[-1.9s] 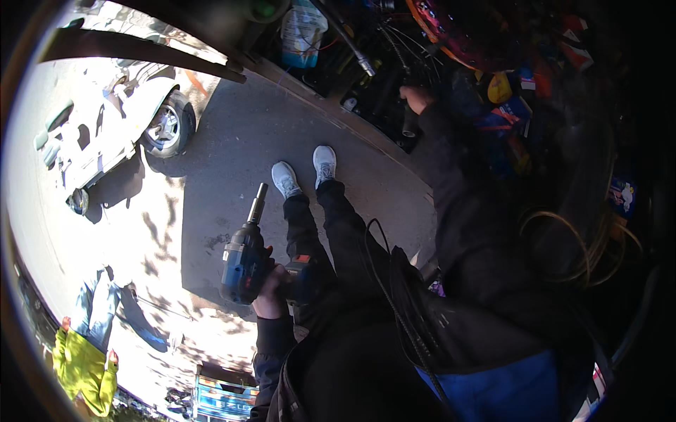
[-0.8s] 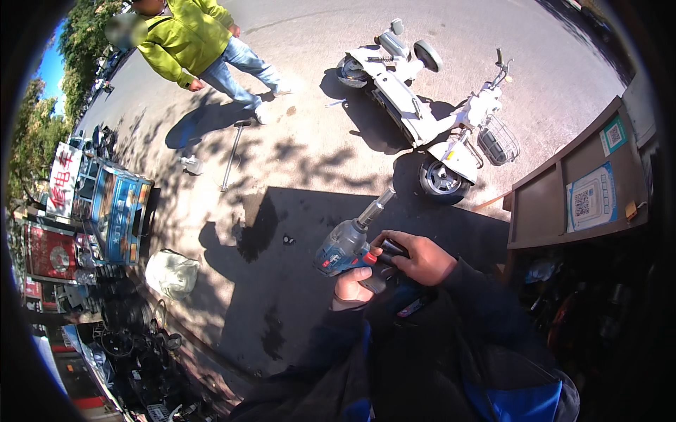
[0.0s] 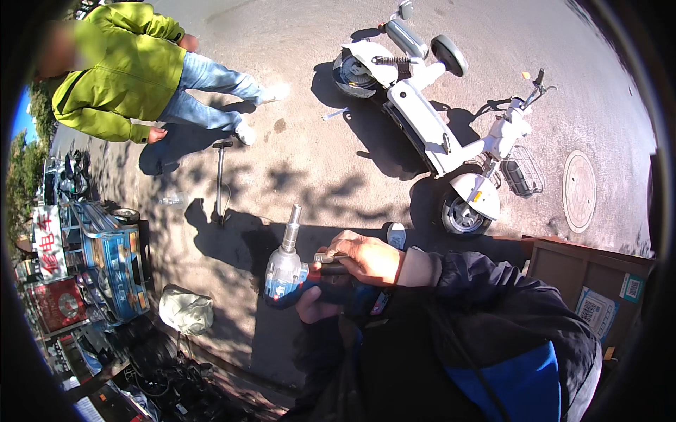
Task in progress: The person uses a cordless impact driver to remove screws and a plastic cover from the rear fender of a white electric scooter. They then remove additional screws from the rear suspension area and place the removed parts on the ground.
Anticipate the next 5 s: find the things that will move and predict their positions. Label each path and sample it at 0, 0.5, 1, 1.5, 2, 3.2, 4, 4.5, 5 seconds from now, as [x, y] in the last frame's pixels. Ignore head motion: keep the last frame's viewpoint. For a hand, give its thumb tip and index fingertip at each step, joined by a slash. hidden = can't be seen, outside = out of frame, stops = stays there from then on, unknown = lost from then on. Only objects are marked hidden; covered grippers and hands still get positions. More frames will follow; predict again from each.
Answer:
blue cordless impact driver: [292, 276] [250, 112] [301, 53] [340, 67] [341, 66] [306, 89] [341, 120] [246, 168] [237, 173]
bunch of long metal sockets: [332, 264] [283, 104] [303, 63] [315, 42] [312, 44] [237, 98] [198, 208] [227, 205] [236, 184]
left hand: [315, 292]/[325, 257] [254, 110]/[278, 94] [306, 44]/[308, 44] [328, 45]/[328, 53] [320, 44]/[321, 47] [247, 94]/[247, 96] [206, 205]/[205, 206] [228, 210]/[224, 208] [238, 190]/[235, 186]
right hand: [344, 263]/[326, 254] [282, 115]/[281, 96] [296, 42]/[307, 38] [331, 47]/[339, 43] [329, 41]/[337, 43] [292, 91]/[293, 93] [365, 125]/[366, 132] [264, 176]/[271, 165] [246, 183]/[251, 171]

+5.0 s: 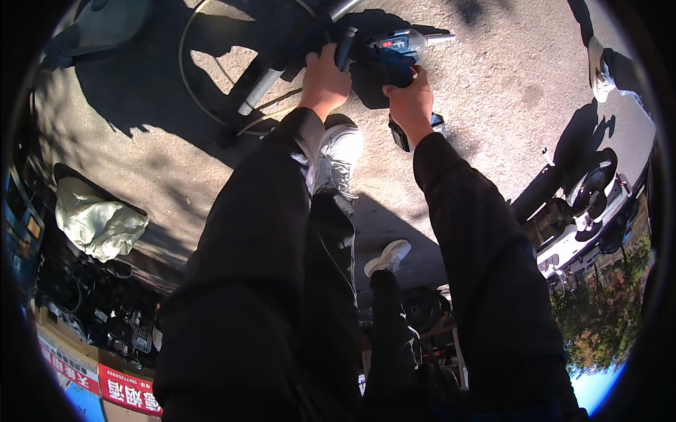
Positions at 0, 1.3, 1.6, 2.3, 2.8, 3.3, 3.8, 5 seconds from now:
blue cordless impact driver: [398, 58] [380, 90] stops
left hand: [342, 76]/[333, 48] [317, 381]/[306, 376] [323, 370]/[319, 365] [302, 376]/[302, 373] [294, 366]/[295, 363] [296, 357]/[298, 354] [295, 351]/[296, 348] [306, 365]/[303, 361]
right hand: [385, 87]/[413, 68] outside/[504, 416] [296, 387]/[295, 380] [194, 330]/[195, 327] [217, 351]/[217, 348] [257, 337]/[256, 332] [272, 303]/[269, 302] [292, 371]/[295, 367]

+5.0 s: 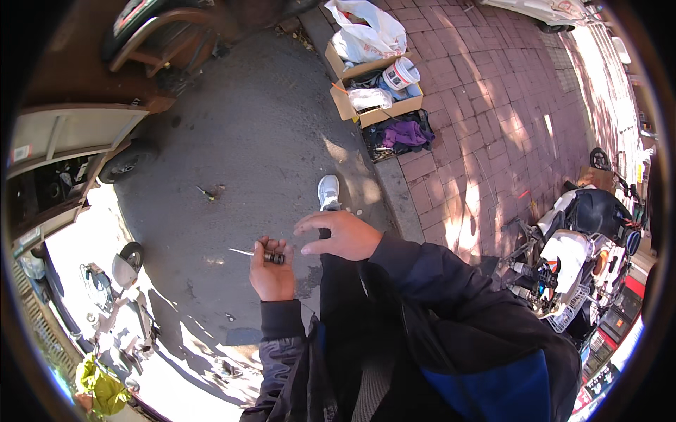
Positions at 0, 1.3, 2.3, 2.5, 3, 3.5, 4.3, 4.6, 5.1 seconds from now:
short black-handled screwdriver: [264, 255] [97, 203] [36, 190] hidden hidden hidden [42, 210] [54, 213] [102, 331]
thin brown-handled pick: hidden hidden hidden hidden hidden hidden [31, 189] [62, 256] [95, 317]
cabinet door with red QR sticker: [72, 134] [72, 134] [47, 128] [40, 129] [26, 144] hidden [35, 158] [31, 184] [31, 184]
left hand: [252, 244]/[265, 237] [121, 349]/[122, 342] [40, 203]/[42, 199] [32, 190]/[34, 186] unknown
right hand: [309, 252]/[300, 232] [94, 206]/[101, 210] [38, 194]/[41, 189] unknown

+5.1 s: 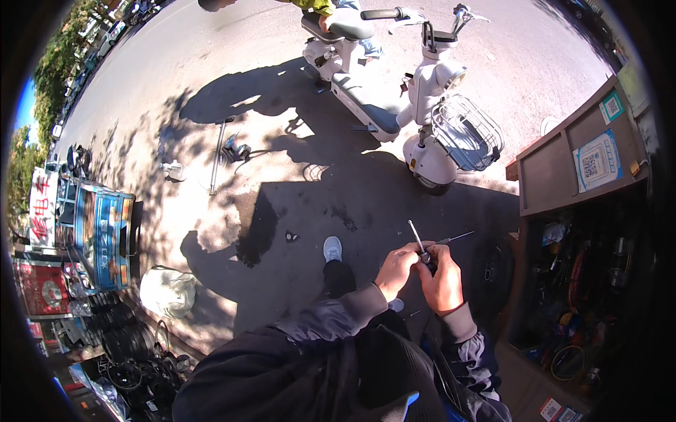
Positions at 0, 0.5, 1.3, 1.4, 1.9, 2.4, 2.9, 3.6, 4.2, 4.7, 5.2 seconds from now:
short black-handled screwdriver: [421, 248] [263, 162] [245, 72] [255, 65] [250, 56] [278, 83] [308, 75] stops
thin brown-handled pick: [446, 241] [291, 139] [308, 58] [310, 53] [292, 54] [308, 70] stops
left hand: [416, 257]/[432, 245] [260, 152]/[276, 151] [255, 69]/[251, 76] [265, 62]/[259, 68] [261, 52]/[257, 55] [283, 81]/[286, 85] [313, 71]/[317, 77] [311, 70]/[309, 76] stops
right hand: [421, 264]/[429, 250] [276, 141]/[287, 148] [312, 64]/[313, 63] [316, 62]/[317, 63] [299, 64]/[302, 66] [314, 79]/[318, 81] [312, 76]/[315, 76] [311, 80]/[313, 78] [311, 83]/[314, 80] [316, 84]/[319, 83] [316, 78]/[318, 79]

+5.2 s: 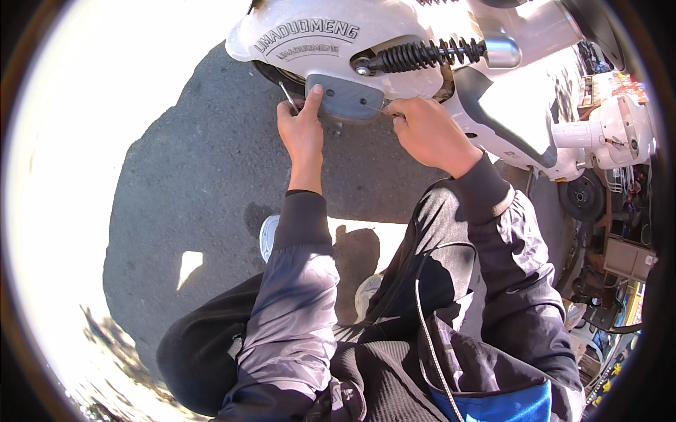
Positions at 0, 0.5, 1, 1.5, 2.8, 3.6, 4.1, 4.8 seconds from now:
short black-handled screwdriver: [290, 101] [297, 98] [296, 105] [293, 110] [211, 192] [215, 206] [201, 204] [199, 226]
thin brown-handled pick: [384, 110] [378, 120] [376, 127] [380, 126] [280, 171] [177, 218] stops
small grey screw cap: [363, 101] [363, 101] [363, 101] [366, 99] hidden hidden [211, 191] [211, 191]
left hand: [314, 86]/[307, 105] [328, 88]/[319, 102] [323, 90]/[317, 106] [320, 94]/[311, 113] [220, 192]/[218, 187] [223, 203]/[224, 197] [203, 208]/[202, 201] [171, 356]/[168, 343]
right hand: [400, 119]/[393, 116] [389, 137]/[384, 126] [382, 143]/[378, 125] [383, 142]/[374, 130] [293, 177]/[288, 175] [286, 193]/[278, 178] [291, 190]/[286, 182] [297, 245]/[333, 247]

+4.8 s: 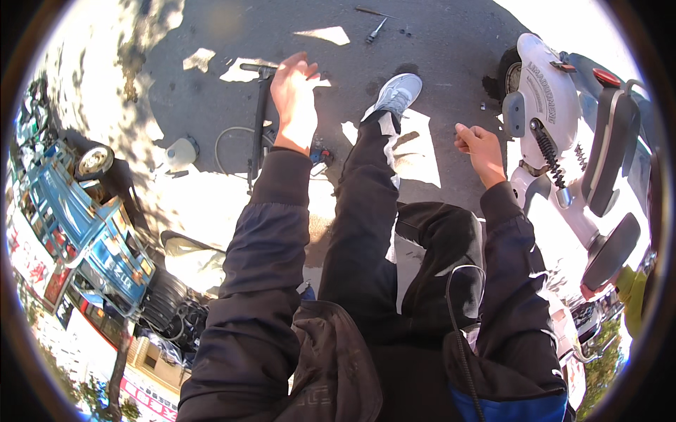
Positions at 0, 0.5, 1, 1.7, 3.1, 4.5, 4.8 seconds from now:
blue cordless impact driver: [320, 156] [320, 156] [320, 156] [314, 129] [342, 320] [339, 320] [323, 319]
left hand: [300, 64]/[304, 56] [281, 281]/[280, 275] [288, 248]/[289, 242] [270, 231]/[273, 227] [346, 292]/[353, 295] [333, 307]/[336, 306] [317, 296]/[322, 297]
right hand: [459, 126]/[462, 144] [410, 190]/[413, 181] [325, 189]/[340, 169] [303, 147]/[322, 132] [337, 328]/[344, 317] [331, 328]/[335, 323] [321, 330]/[323, 321]

